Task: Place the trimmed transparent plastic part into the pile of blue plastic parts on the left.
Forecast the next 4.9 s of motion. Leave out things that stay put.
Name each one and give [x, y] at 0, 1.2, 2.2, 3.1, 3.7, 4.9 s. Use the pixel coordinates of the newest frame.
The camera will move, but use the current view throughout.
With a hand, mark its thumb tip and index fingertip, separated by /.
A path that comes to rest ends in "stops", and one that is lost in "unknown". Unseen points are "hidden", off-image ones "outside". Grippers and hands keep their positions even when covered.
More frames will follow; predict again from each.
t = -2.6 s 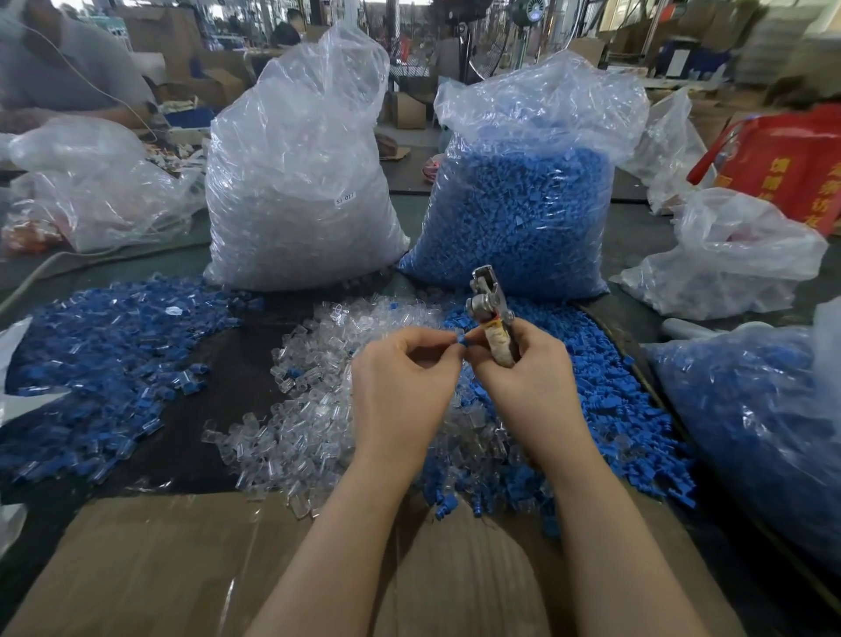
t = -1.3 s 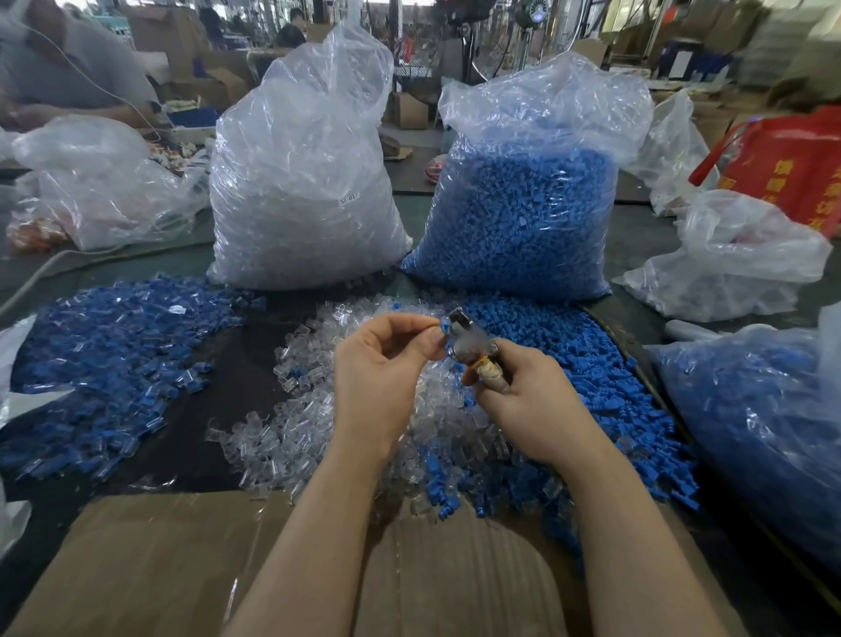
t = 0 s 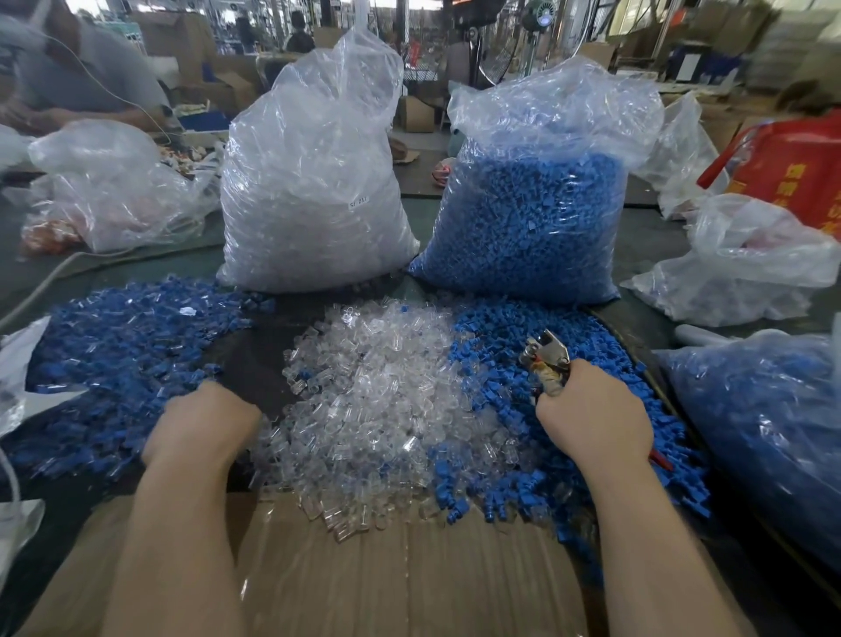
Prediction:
metal pliers with taped yellow handle: [548, 364] [536, 349] [534, 320] [552, 316] [523, 323] [491, 348]
small clear plastic part with blue insert: hidden [418, 347] [471, 347] [481, 333] [481, 331] [471, 324]
left hand: [239, 416]/[210, 423] [424, 359]/[416, 338] [470, 353]/[459, 348] [478, 337]/[468, 334] [478, 341]/[474, 335] [458, 334]/[458, 329]
right hand: [555, 386]/[565, 395] [540, 368]/[551, 382] [490, 336]/[496, 335] [503, 331]/[501, 332] [486, 335]/[491, 341] [486, 382]/[475, 378]

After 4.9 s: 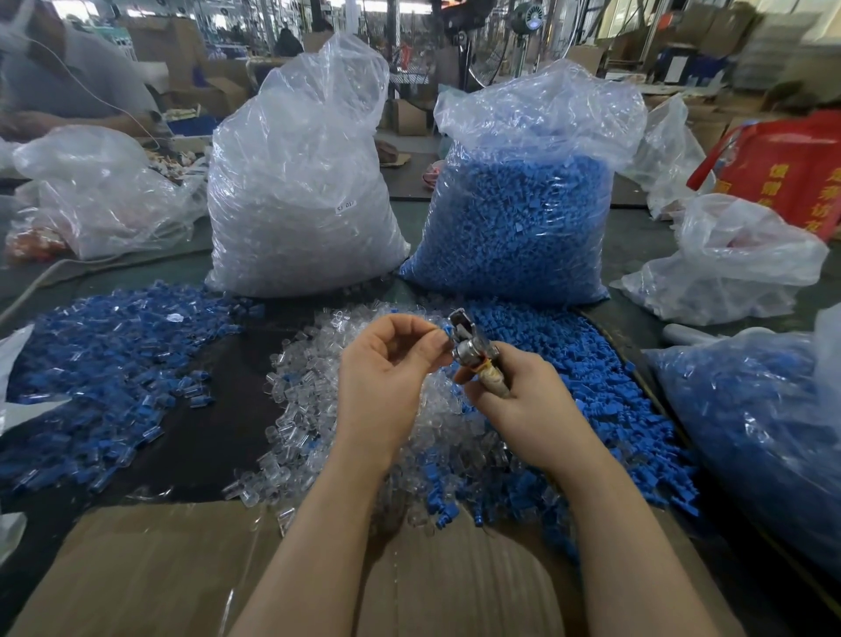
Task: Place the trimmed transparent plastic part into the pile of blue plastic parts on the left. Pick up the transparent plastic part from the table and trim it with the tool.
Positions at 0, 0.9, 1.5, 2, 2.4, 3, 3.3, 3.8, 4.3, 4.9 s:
metal pliers with taped yellow handle: [474, 352] [510, 349] [525, 373] [515, 381] [526, 354] [483, 341] [490, 332] [493, 323] [488, 326] [469, 350]
small clear plastic part with blue insert: [448, 330] [238, 364] [238, 368] [238, 374] [238, 381] stops
small clear plastic part with blue insert: hidden hidden hidden [275, 375] [392, 336] [454, 348] [456, 350] [459, 346] [451, 343] [442, 331]
left hand: [440, 339]/[439, 334] [230, 363]/[223, 353] [261, 393]/[265, 373] [269, 375]/[273, 377] [389, 351]/[387, 336] [459, 353]/[454, 343] [452, 354]/[454, 344] [459, 352]/[459, 336] [443, 345]/[441, 336] [437, 338]/[435, 331]
right hand: [471, 387]/[459, 382] [507, 375]/[523, 385] [533, 394]/[545, 396] [517, 402]/[535, 402] [522, 370]/[537, 382] [467, 367]/[476, 366] [467, 357]/[474, 365] [466, 344]/[473, 355] [462, 354]/[459, 354] [454, 381]/[462, 380]

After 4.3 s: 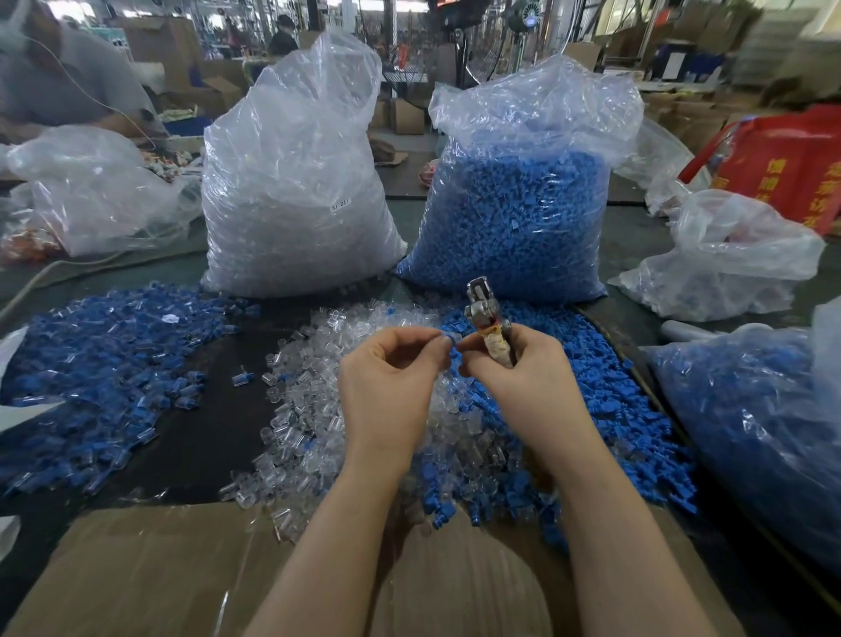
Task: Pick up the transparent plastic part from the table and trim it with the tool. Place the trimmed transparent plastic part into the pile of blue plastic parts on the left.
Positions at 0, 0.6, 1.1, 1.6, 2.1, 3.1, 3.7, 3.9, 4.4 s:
metal pliers with taped yellow handle: [489, 322] [470, 346] [466, 348] [467, 348] [466, 348] [497, 355] [478, 352] [472, 354] [502, 340]
small clear plastic part with blue insert: [452, 339] [442, 328] [438, 325] [438, 323] [437, 322] hidden hidden hidden hidden
left hand: [443, 341]/[442, 333] [437, 335]/[436, 327] [433, 333]/[433, 326] [431, 334]/[434, 328] [429, 332]/[430, 324] [229, 387]/[243, 370] [473, 329]/[463, 332] [465, 338]/[456, 332] [268, 378]/[260, 352]
right hand: [463, 351]/[460, 350] [455, 377]/[463, 377] [460, 382]/[459, 382] [463, 387]/[457, 380] [468, 386]/[459, 385] [494, 380]/[507, 387] [476, 376]/[485, 369] [469, 384]/[477, 367] [522, 384]/[541, 371]

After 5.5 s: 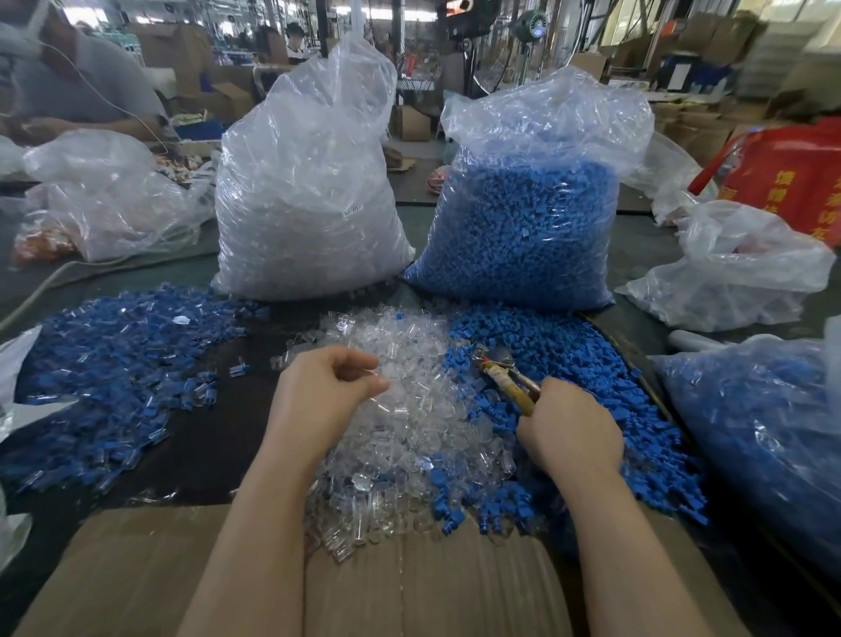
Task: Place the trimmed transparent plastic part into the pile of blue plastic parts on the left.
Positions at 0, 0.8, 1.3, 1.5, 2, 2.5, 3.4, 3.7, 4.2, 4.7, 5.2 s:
metal pliers with taped yellow handle: [505, 378] [518, 312] [497, 302] [485, 303] [488, 297] [483, 300] [486, 300] [484, 299] [484, 301] [444, 346] [445, 348]
small clear plastic part with blue insert: [380, 372] [446, 353] [448, 348] [450, 345] [460, 345] [463, 347] [462, 343] [461, 344] [441, 335] [402, 319] [403, 318]
left hand: [390, 377]/[379, 362] [447, 357]/[438, 353] [445, 350]/[439, 349] [445, 350]/[442, 340] [453, 353]/[456, 332] [448, 355]/[456, 335] [450, 349]/[454, 330] [450, 349]/[454, 331] [435, 340]/[434, 330] [397, 323]/[395, 312] [399, 325]/[396, 315]
right hand: [531, 410]/[542, 407] [485, 353]/[492, 353] [472, 353]/[471, 344] [468, 355]/[464, 342] [465, 351]/[482, 343] [460, 353]/[475, 345] [464, 344]/[468, 346] [464, 344]/[468, 349] [461, 356]/[459, 347] [449, 411]/[455, 387] [451, 412]/[460, 384]

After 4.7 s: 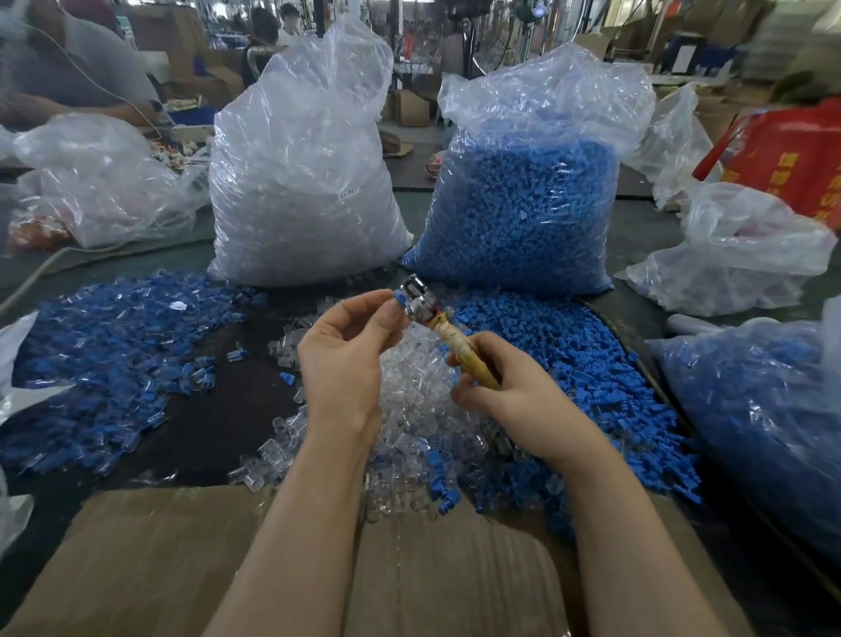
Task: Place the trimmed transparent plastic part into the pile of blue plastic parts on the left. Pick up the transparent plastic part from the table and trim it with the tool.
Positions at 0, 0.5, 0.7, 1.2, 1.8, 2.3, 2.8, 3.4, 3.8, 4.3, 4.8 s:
metal pliers with taped yellow handle: [443, 328] [443, 331] [442, 330] [441, 334] [481, 322] [519, 346] [506, 364] [504, 362] [505, 364] [514, 309] [507, 292]
small clear plastic part with blue insert: [399, 298] [401, 297] [399, 296] [397, 296] [254, 348] hidden hidden [217, 389] stops
small clear plastic part with blue insert: hidden hidden hidden hidden hidden hidden hidden [322, 391] [387, 347] [435, 323] [453, 325]
left hand: [396, 304]/[393, 293] [397, 306]/[394, 297] [397, 306]/[394, 296] [398, 306]/[394, 294] [248, 349]/[245, 338] [262, 369]/[275, 352] [288, 384]/[307, 377] [320, 387]/[319, 394] [384, 350]/[384, 348] [428, 335]/[431, 324] [455, 329]/[444, 326]
right hand: [448, 392]/[454, 369] [450, 393]/[459, 366] [450, 394]/[456, 365] [461, 401]/[458, 377] [486, 362]/[496, 352] [543, 383]/[555, 382] [532, 392]/[544, 389] [525, 388]/[538, 384] [526, 392]/[538, 387] [512, 350]/[514, 344] [487, 340]/[486, 336]

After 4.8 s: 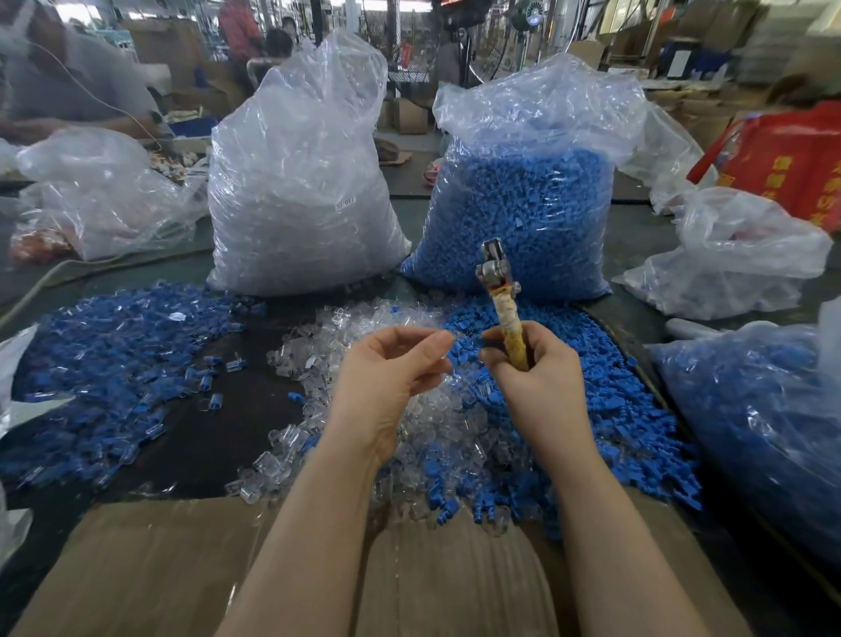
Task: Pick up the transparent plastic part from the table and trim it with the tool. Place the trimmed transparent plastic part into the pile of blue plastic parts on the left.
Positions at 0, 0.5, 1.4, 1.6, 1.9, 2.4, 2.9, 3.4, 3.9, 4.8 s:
metal pliers with taped yellow handle: [503, 299] [500, 291] [474, 292] [472, 293] [460, 316] [443, 342] [446, 342] [442, 343] [491, 344] [496, 372]
small clear plastic part with blue insert: [449, 334] [451, 333] [451, 330] [445, 332] [406, 313] [399, 310] [403, 309] [403, 310] [224, 391] [234, 384]
left hand: [451, 338]/[441, 335] [448, 337]/[444, 333] [452, 340]/[449, 327] [436, 336]/[438, 330] [405, 321]/[402, 315] [397, 316]/[397, 310] [401, 317]/[401, 311] [399, 317]/[401, 311] [210, 387]/[206, 382] [308, 385]/[314, 379]
right hand: [484, 348]/[483, 344] [468, 334]/[472, 338] [460, 341]/[458, 335] [456, 341]/[455, 338] [453, 375]/[456, 365] [445, 397]/[451, 380] [451, 402]/[453, 378] [461, 403]/[458, 392] [505, 373]/[513, 368] [520, 396]/[529, 393]

